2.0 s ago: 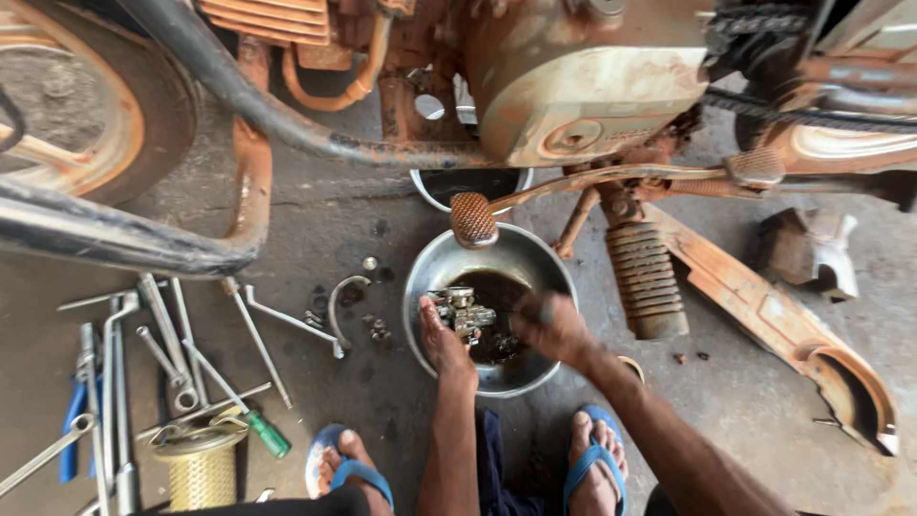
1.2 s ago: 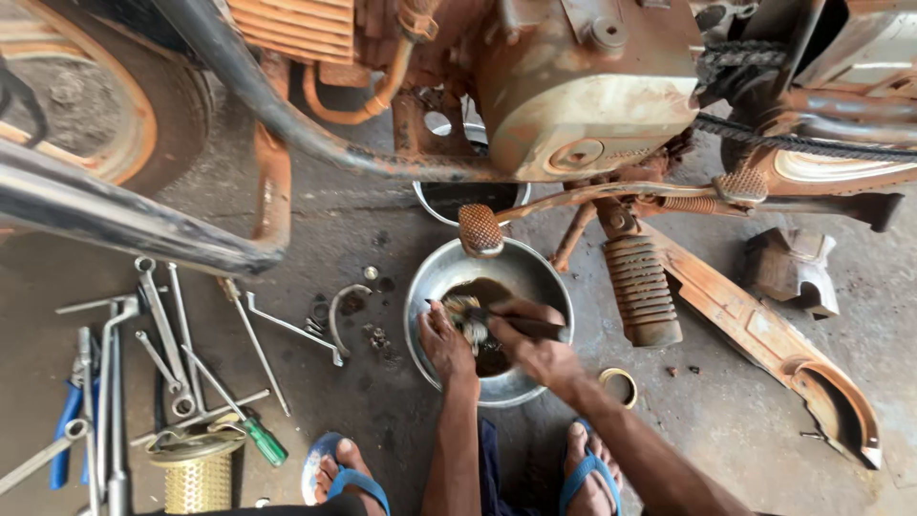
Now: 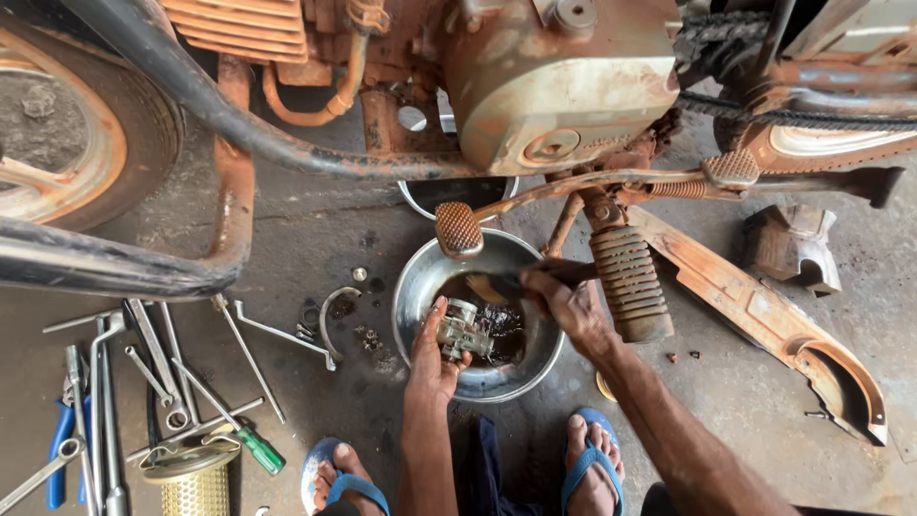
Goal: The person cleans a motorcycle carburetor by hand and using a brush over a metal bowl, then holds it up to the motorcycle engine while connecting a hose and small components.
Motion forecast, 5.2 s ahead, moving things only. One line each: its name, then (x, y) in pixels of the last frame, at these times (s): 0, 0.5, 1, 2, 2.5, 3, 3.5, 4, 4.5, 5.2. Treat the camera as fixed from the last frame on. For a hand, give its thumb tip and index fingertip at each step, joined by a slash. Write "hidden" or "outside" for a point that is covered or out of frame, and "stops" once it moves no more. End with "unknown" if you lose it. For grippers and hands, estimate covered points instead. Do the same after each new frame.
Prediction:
metal carburetor: (463, 331) (465, 338) (461, 329) (466, 331) (447, 312) (444, 309) (451, 315) (450, 313) (449, 311) (430, 307)
dark-handled cleaning brush: (530, 280) (517, 300) (522, 346) (524, 290) (530, 289) (506, 307) (516, 318) (518, 311) (516, 319) (516, 319)
left hand: (441, 303)/(447, 312) (435, 302)/(448, 312) (432, 307)/(454, 307) (440, 308)/(455, 309) (435, 298)/(417, 303) (410, 301)/(422, 290) (430, 307)/(430, 299) (443, 301)/(423, 300) (414, 303)/(429, 297) (397, 311)/(421, 294)
right hand: (532, 281)/(524, 284) (512, 303)/(504, 304) (513, 339)/(512, 321) (522, 287)/(510, 291) (527, 287)/(523, 290) (496, 311)/(491, 311) (495, 318)/(494, 317) (507, 330)/(505, 326) (497, 330)/(494, 321) (515, 319)/(508, 316)

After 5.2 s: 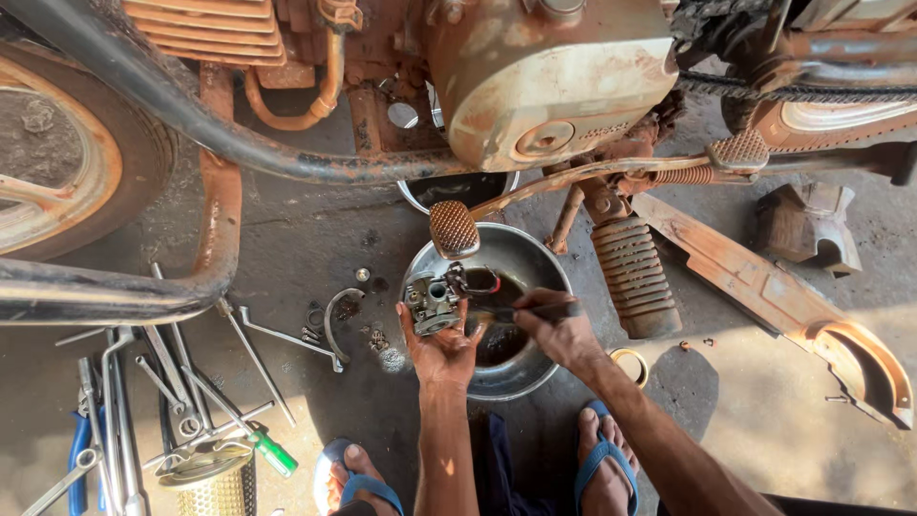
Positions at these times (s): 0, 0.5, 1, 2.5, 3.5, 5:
metal carburetor: (434, 302) (454, 297) (455, 302) (467, 311) (467, 308) (456, 312)
dark-handled cleaning brush: (521, 312) (533, 288) (505, 324) (527, 285) (534, 289) (516, 294)
left hand: (400, 308)/(425, 289) (428, 293)/(438, 288) (421, 299)/(443, 287) (429, 299)/(457, 286) (446, 292)/(442, 306) (453, 294)/(431, 328)
right hand: (520, 312)/(513, 309) (519, 308)/(519, 308) (497, 319)/(494, 311) (519, 282)/(515, 274) (529, 293)/(517, 288) (507, 300)/(498, 293)

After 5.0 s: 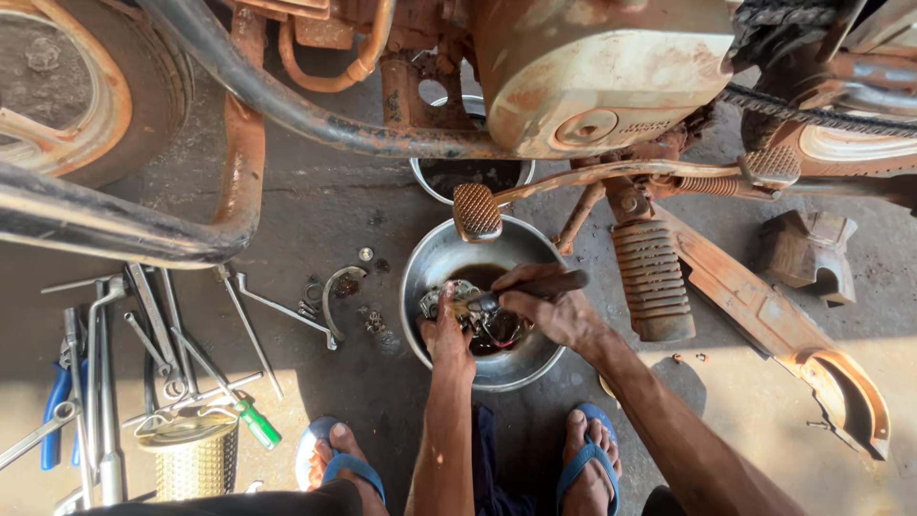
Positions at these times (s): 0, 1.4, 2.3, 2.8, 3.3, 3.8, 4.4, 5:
metal carburetor: (453, 305) (459, 303) (478, 301) (452, 291) stops
dark-handled cleaning brush: (519, 291) (551, 274) (510, 263) (561, 246) (512, 332) (509, 315) (512, 311) (515, 304)
left hand: (452, 287)/(425, 319) (437, 289)/(448, 291) (450, 283)/(451, 282) (403, 294)/(444, 282) (425, 287)/(440, 270) (433, 286)/(454, 282) (444, 285)/(438, 294) (438, 281)/(439, 301)
right hand: (509, 296)/(500, 288) (539, 283)/(529, 281) (487, 269)/(481, 267) (522, 234)/(518, 254) (499, 339)/(503, 325) (492, 308)/(492, 318) (504, 293)/(504, 305) (495, 303)/(496, 306)

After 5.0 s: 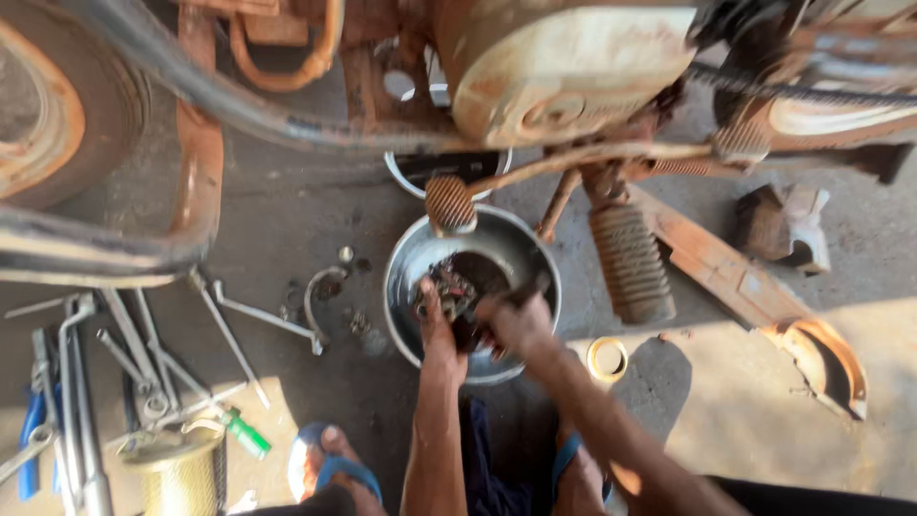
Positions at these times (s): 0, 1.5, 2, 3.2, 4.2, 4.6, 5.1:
dark-handled cleaning brush: (503, 305) (486, 331) (493, 322) (502, 338) (478, 319) (504, 270) (497, 285)
left hand: (425, 285)/(428, 304) (438, 277)/(445, 274) (433, 275)/(447, 268) (417, 271)/(443, 266) (432, 274)/(435, 267) (437, 276)/(422, 280) (440, 274)/(420, 292)
right hand: (482, 305)/(484, 308) (476, 323)/(466, 314) (481, 316)/(471, 302) (492, 345)/(494, 328) (471, 310)/(462, 296) (483, 302)/(472, 284) (476, 303)/(460, 290)

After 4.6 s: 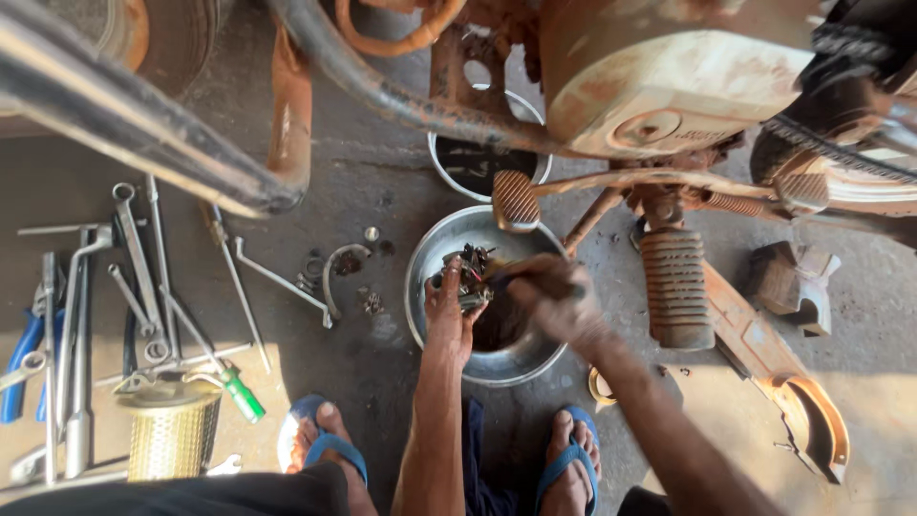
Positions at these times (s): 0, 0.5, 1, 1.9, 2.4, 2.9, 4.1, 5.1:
metal carburetor: (467, 278) (463, 284) (460, 277) (471, 287) (474, 296) (473, 293) stops
dark-handled cleaning brush: (530, 277) (521, 290) (550, 311) (524, 297) (521, 292) (525, 293) (525, 300) (514, 321)
left hand: (454, 273)/(432, 275) (457, 272)/(428, 287) (439, 257)/(452, 261) (453, 267)/(459, 280) (451, 275)/(461, 283) (460, 275)/(445, 285) (464, 274)/(450, 262) (470, 282)/(448, 273)
right hand: (505, 305)/(496, 285) (498, 305)/(484, 290) (537, 321)/(529, 312) (501, 310)/(490, 293) (504, 298)/(492, 287) (507, 301)/(498, 291) (497, 302)/(489, 286) (494, 317)/(495, 305)

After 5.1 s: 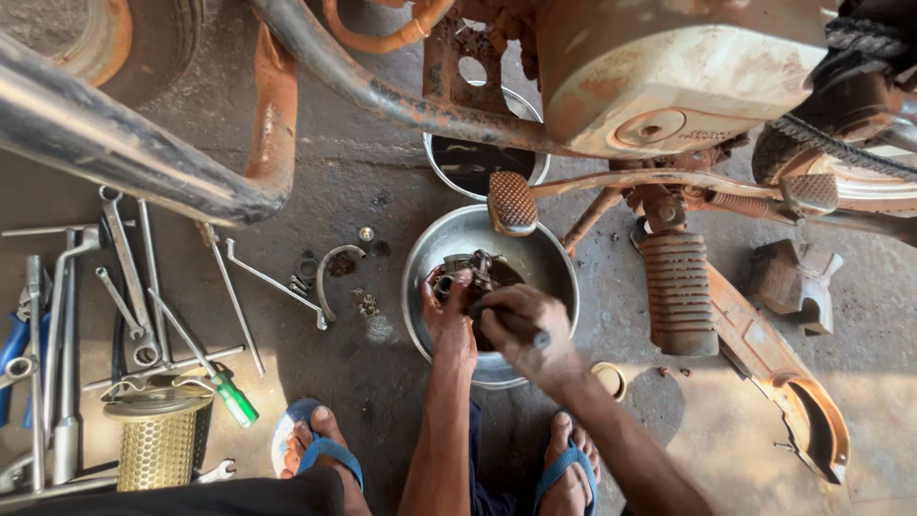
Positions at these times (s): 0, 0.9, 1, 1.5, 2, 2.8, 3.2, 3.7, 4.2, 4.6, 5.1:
metal carburetor: (463, 282) (461, 286) (462, 284) (470, 296) (477, 306) (473, 305) (467, 298) (465, 299) (457, 295) (464, 301) (460, 303)
dark-handled cleaning brush: (509, 320) (514, 331) (513, 329) (519, 304) (556, 253) (524, 261) (562, 282) (538, 289) (559, 286) (542, 295) (538, 304)
left hand: (464, 278)/(441, 268) (451, 270)/(450, 264) (446, 267)/(452, 263) (443, 279)/(462, 291) (447, 281)/(477, 292) (437, 281)/(467, 288) (438, 278)/(460, 289) (428, 285)/(450, 285) (419, 281)/(438, 287) (435, 288)/(448, 290) (422, 289)/(461, 285)
right hand: (489, 316)/(490, 303) (509, 332)/(511, 319) (513, 348)/(505, 316) (497, 312)/(488, 301) (543, 252)/(537, 251) (509, 267)/(505, 262) (554, 291)/(554, 281) (547, 274)/(537, 276) (549, 284)/(545, 283) (538, 293)/(534, 287) (521, 308)/(520, 299)

